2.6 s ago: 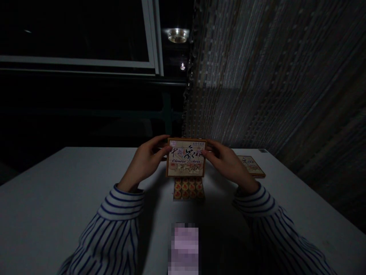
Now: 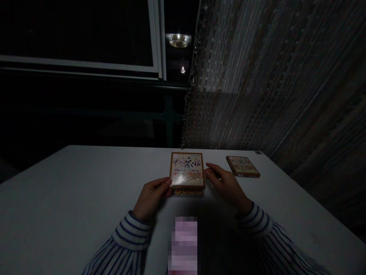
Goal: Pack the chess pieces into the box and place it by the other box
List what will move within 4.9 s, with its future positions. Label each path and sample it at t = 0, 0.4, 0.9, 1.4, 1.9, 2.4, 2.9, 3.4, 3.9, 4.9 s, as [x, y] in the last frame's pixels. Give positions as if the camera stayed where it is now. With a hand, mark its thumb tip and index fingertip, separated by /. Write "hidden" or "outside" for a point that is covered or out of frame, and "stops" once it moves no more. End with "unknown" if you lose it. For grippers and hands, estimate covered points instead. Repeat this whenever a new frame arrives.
Chinese chess box lid: [187, 170] [185, 171] [185, 173] [186, 174] [187, 173] [189, 173] [189, 176] [191, 175] [196, 164] [190, 155]
left hand: [172, 180]/[175, 180] [172, 180]/[173, 180] [172, 181]/[174, 183] [171, 180]/[174, 184] [169, 179]/[170, 176] [175, 187]/[173, 173] [173, 186]/[174, 176] [174, 182]/[174, 172] [179, 170]/[179, 159] [178, 155]/[178, 149]
right hand: [207, 173]/[205, 164] [205, 187]/[201, 176] [203, 191]/[198, 182] [204, 190]/[199, 183] [205, 188]/[200, 181] [205, 188]/[203, 179] [207, 189]/[203, 177] [212, 185]/[208, 173] [218, 173]/[213, 161] [207, 155]/[203, 149]

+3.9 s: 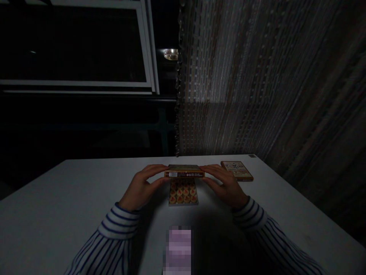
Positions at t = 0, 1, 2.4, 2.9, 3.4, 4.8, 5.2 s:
Chinese chess box lid: [184, 172] [181, 163] [181, 168] [181, 168] [181, 168] [182, 171] [182, 172]
left hand: [168, 179]/[169, 169] [168, 164]/[170, 158] [170, 168]/[171, 164] [171, 168]/[172, 165] [170, 169]/[173, 167] [170, 171]/[174, 171] [170, 174]/[173, 172]
right hand: [205, 180]/[200, 169] [196, 163]/[193, 157] [194, 166]/[191, 163] [195, 167]/[191, 164] [195, 168]/[191, 165] [196, 171]/[192, 168] [197, 173]/[193, 169]

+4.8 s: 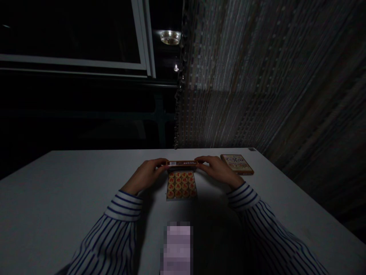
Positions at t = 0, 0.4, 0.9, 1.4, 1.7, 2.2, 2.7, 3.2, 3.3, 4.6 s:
Chinese chess box lid: [182, 165] [182, 166] [182, 169] [182, 171] [182, 173] [182, 177] [181, 178] [181, 180] [181, 180] [181, 184]
left hand: [169, 165]/[172, 165] [168, 168]/[171, 166] [168, 172]/[170, 168] [167, 175]/[169, 169] [167, 177]/[169, 171] [167, 181]/[168, 174] [167, 186]/[169, 177] [167, 189]/[171, 181] [167, 190]/[171, 181] [166, 198]/[172, 189]
right hand: [197, 165]/[192, 162] [198, 167]/[193, 162] [198, 170]/[194, 164] [199, 174]/[194, 168] [199, 176]/[194, 170] [199, 180]/[194, 174] [199, 184]/[195, 178] [199, 188]/[195, 182] [199, 188]/[195, 182] [200, 194]/[197, 190]

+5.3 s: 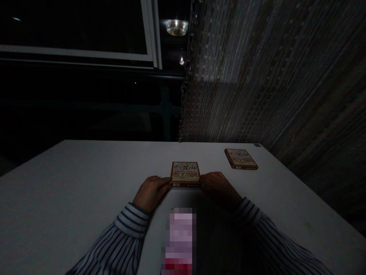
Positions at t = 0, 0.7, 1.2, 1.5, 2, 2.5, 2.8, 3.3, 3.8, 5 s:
left hand: [171, 186]/[174, 180] [172, 188]/[174, 184] [174, 188]/[177, 179] [174, 188]/[177, 181] [174, 189]/[177, 183] [174, 189]/[176, 184] [175, 189]/[176, 183] [175, 189]/[176, 183] [175, 187]/[178, 180] [177, 173]/[178, 164]
right hand: [203, 185]/[200, 183] [202, 187]/[199, 184] [200, 188]/[197, 183] [200, 189]/[197, 184] [200, 190]/[197, 185] [201, 189]/[197, 186] [199, 188]/[197, 186] [199, 188]/[196, 186] [184, 189]/[181, 178] [190, 183]/[185, 176]

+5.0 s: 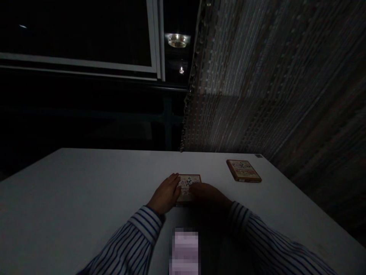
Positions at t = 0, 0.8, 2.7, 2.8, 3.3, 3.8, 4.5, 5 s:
left hand: [180, 187]/[181, 177] [180, 188]/[181, 178] [177, 181]/[178, 185] [177, 181]/[177, 185] [176, 180]/[176, 182] [182, 181]/[180, 184] [181, 183]/[181, 184] [178, 182]/[180, 182]
right hand: [193, 198]/[188, 190] [197, 194]/[193, 182] [199, 186]/[202, 189] [199, 186]/[202, 189] [200, 186]/[203, 190] [199, 186]/[202, 189] [200, 184]/[202, 191] [199, 180]/[199, 187]

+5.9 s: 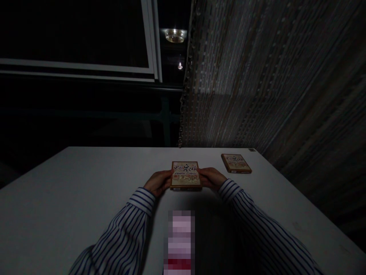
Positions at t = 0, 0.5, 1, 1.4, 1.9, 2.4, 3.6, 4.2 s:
Chinese chess box lid: [186, 176] [190, 174] [198, 175] [208, 177] [223, 180] [237, 187] [257, 195] [256, 195]
left hand: [175, 171]/[177, 172] [179, 170]/[181, 171] [186, 171]/[188, 172] [197, 172]/[198, 173] [212, 173]/[213, 178] [225, 179]/[227, 183] [246, 189]/[240, 192] [244, 191]/[241, 195]
right hand: [196, 170]/[194, 174] [201, 168]/[202, 168] [210, 170]/[211, 170] [221, 174]/[222, 173] [237, 179]/[238, 177] [252, 185]/[250, 183] [272, 195]/[266, 193] [269, 194]/[264, 194]

